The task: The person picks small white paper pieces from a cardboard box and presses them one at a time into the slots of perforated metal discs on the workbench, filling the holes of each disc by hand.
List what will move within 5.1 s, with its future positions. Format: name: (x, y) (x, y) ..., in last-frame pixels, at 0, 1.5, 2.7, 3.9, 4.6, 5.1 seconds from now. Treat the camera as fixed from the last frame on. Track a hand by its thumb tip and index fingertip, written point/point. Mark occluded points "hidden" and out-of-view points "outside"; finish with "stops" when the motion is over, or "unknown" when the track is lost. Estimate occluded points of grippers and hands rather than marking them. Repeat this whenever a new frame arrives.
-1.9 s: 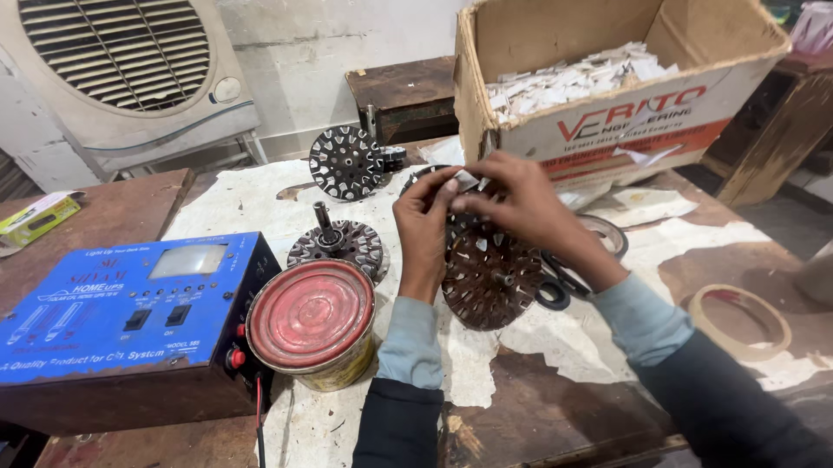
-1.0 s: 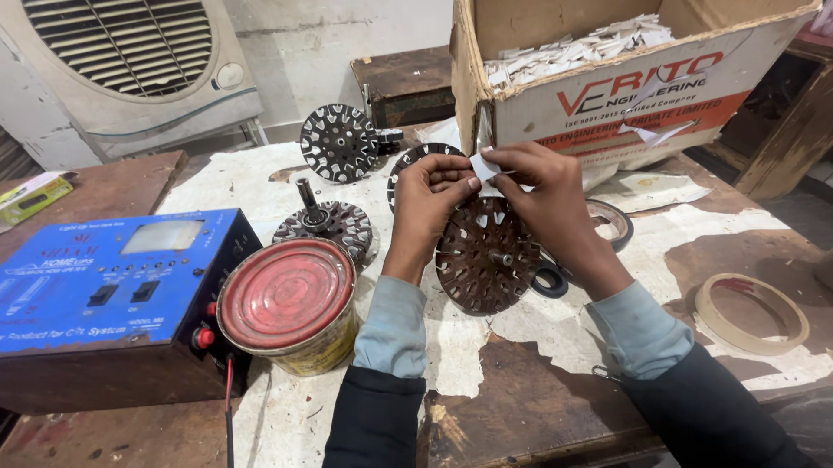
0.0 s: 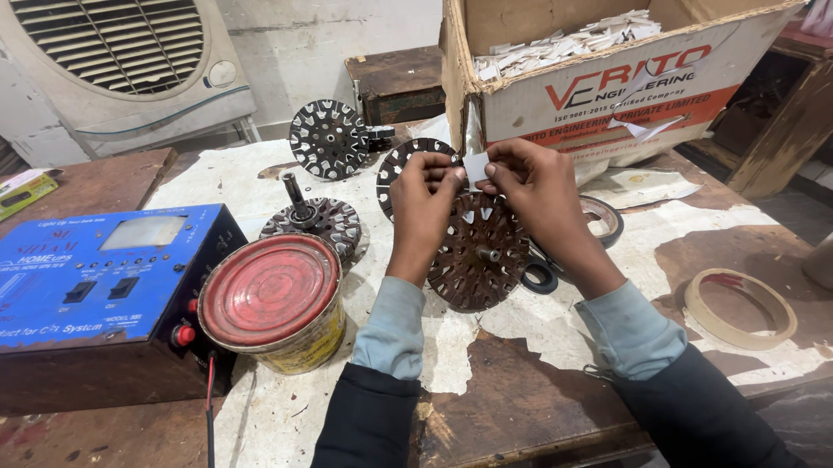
small white paper piece: (475, 168) (466, 172) (471, 175) (485, 184) (465, 195) (472, 204)
left hand: (458, 171)/(449, 164) (461, 172)/(457, 171) (467, 180)/(454, 184) (447, 196)/(445, 212) (454, 198)/(455, 185) (445, 180)/(457, 189)
right hand: (489, 168)/(489, 158) (483, 191)/(466, 158) (497, 198)/(475, 167) (490, 188)/(490, 179) (472, 196)/(477, 189) (478, 203)/(483, 207)

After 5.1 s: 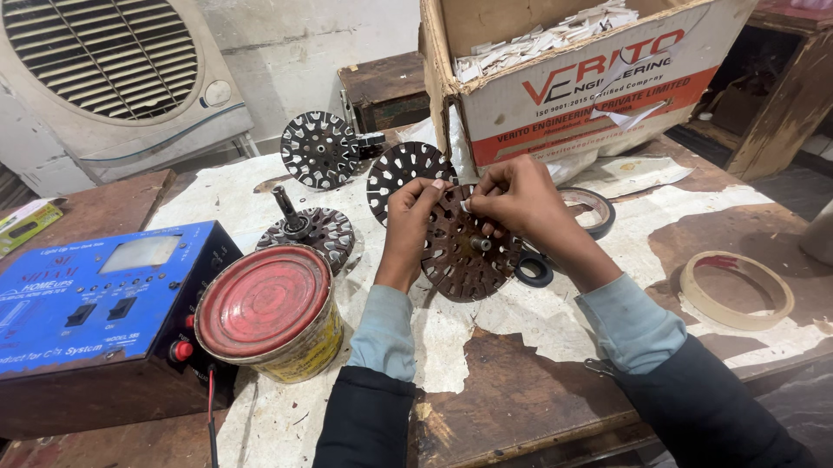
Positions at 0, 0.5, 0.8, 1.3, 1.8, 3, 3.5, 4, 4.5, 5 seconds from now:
left hand: (439, 183)/(451, 191) (441, 182)/(452, 193) (445, 181)/(453, 195) (449, 181)/(455, 195) (447, 181)/(458, 190) (459, 197)/(453, 209) (464, 201)/(454, 213) (465, 218)/(455, 211) (467, 213)/(453, 207) (463, 211)/(448, 205)
right hand: (472, 203)/(477, 208) (472, 199)/(481, 209) (475, 195)/(479, 206) (472, 202)/(476, 192) (464, 199)/(480, 196) (477, 202)/(469, 189) (470, 202)/(468, 191) (471, 206)/(462, 187) (474, 203)/(466, 185) (471, 211)/(460, 193)

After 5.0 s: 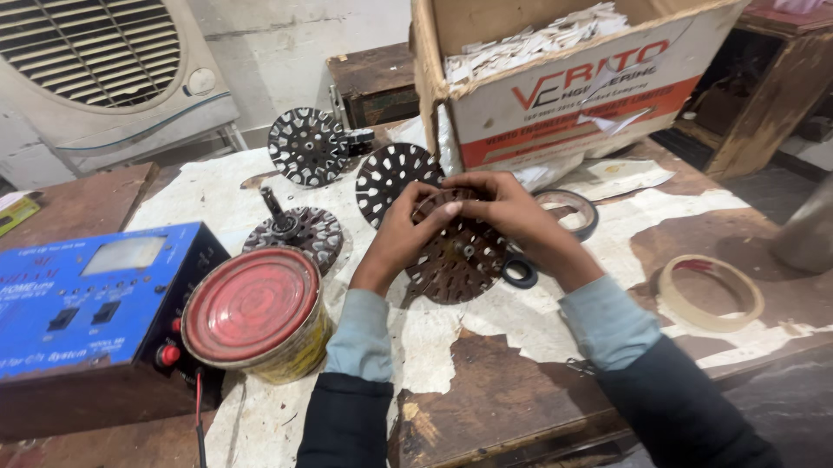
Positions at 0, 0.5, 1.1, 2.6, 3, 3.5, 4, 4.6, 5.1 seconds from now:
small white paper piece: hidden hidden hidden (493, 28) (453, 113) (416, 214) (429, 216) (419, 198) (429, 205)
left hand: (452, 210)/(437, 202) (426, 91)/(423, 91) (491, 129)/(485, 119) (483, 27)/(474, 40) (436, 95)/(449, 124) (406, 209)/(395, 195) (426, 224)/(416, 211) (408, 204)/(411, 202) (414, 210)/(422, 205)
right hand: (460, 210)/(449, 191) (535, 39)/(521, 37) (538, 118)/(536, 107) (500, 30)/(499, 21) (478, 119)/(465, 106) (430, 213)/(426, 195) (446, 221)/(442, 218) (435, 204)/(430, 186) (447, 205)/(440, 205)

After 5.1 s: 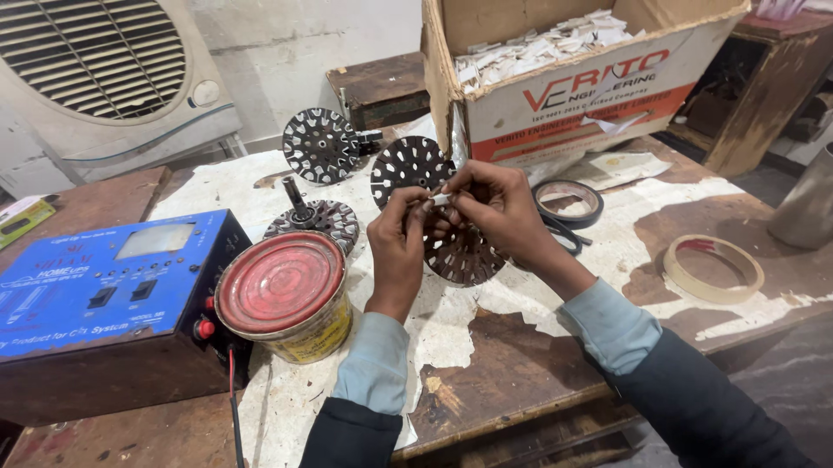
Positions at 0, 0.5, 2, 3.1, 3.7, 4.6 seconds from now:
small white paper piece: (440, 199) (429, 208) (456, 204) stops
left hand: (425, 204)/(433, 199) (416, 206)/(420, 211) (422, 204)/(436, 212) (428, 196)/(446, 192) (436, 189)/(456, 200) (458, 200)/(455, 208)
right hand: (457, 198)/(450, 198) (444, 227)/(419, 190) (461, 206)/(466, 199) (462, 195)/(468, 192) (461, 195)/(476, 189) (465, 195)/(453, 174)

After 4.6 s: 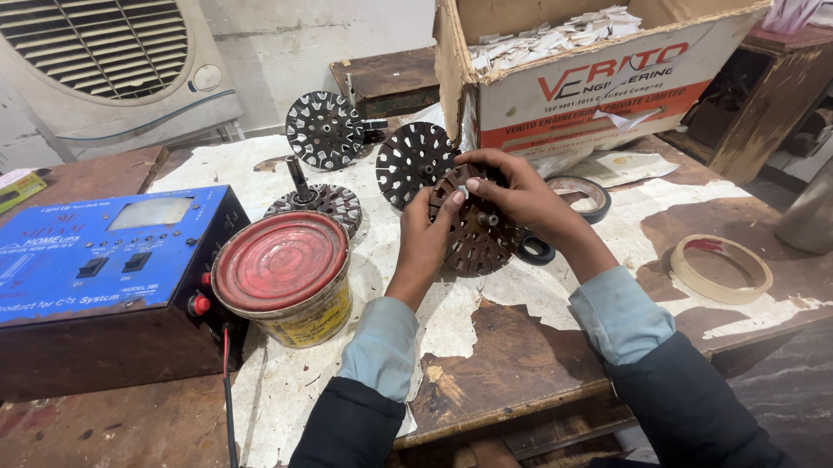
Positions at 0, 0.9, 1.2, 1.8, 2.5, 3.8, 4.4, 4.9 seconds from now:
left hand: (461, 192)/(457, 200) (454, 194)/(451, 191) (458, 200)/(446, 188) (438, 193)/(442, 186) (440, 177)/(424, 145) (515, 62)/(501, 70) (499, 30)/(498, 44) (501, 37)/(496, 24)
right hand: (469, 187)/(457, 165) (462, 193)/(452, 161) (468, 192)/(449, 161) (471, 189)/(448, 162) (493, 104)/(475, 94) (560, 62)/(554, 63) (549, 71)/(547, 66) (514, 39)/(509, 39)

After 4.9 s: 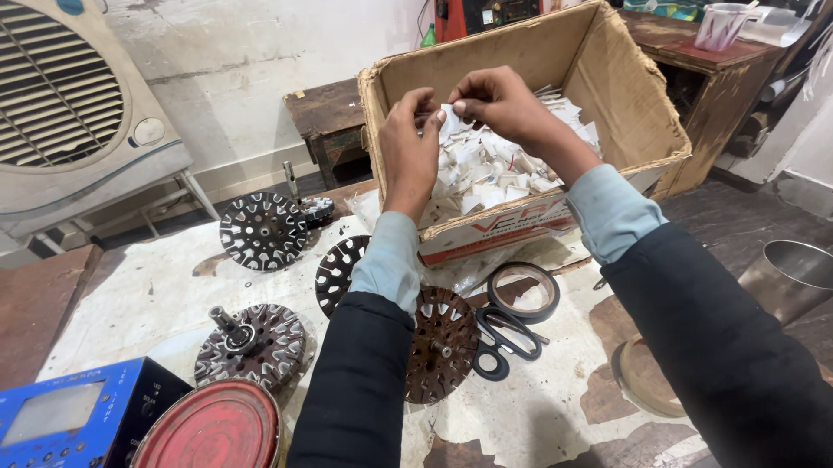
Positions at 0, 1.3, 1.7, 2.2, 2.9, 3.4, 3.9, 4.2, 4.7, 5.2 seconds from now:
small white paper piece: (449, 117) (372, 218) (414, 257) (403, 258) (404, 266) (415, 268) (419, 270) (425, 268) (435, 275) (423, 280)
left hand: (441, 112)/(434, 97) (361, 222)/(360, 218) (404, 273)/(396, 255) (402, 270)/(394, 252) (397, 266)/(393, 263) (408, 275)/(407, 262) (406, 273)/(399, 265) (413, 274)/(409, 263) (418, 274)/(422, 270) (406, 287)/(412, 279)
right hand: (455, 109)/(450, 107) (387, 219)/(377, 196) (423, 246)/(420, 239) (417, 253)/(406, 240) (411, 268)/(407, 252) (422, 271)/(421, 250) (432, 275)/(424, 258) (441, 268)/(436, 252) (448, 269)/(442, 267) (432, 279)/(437, 281)

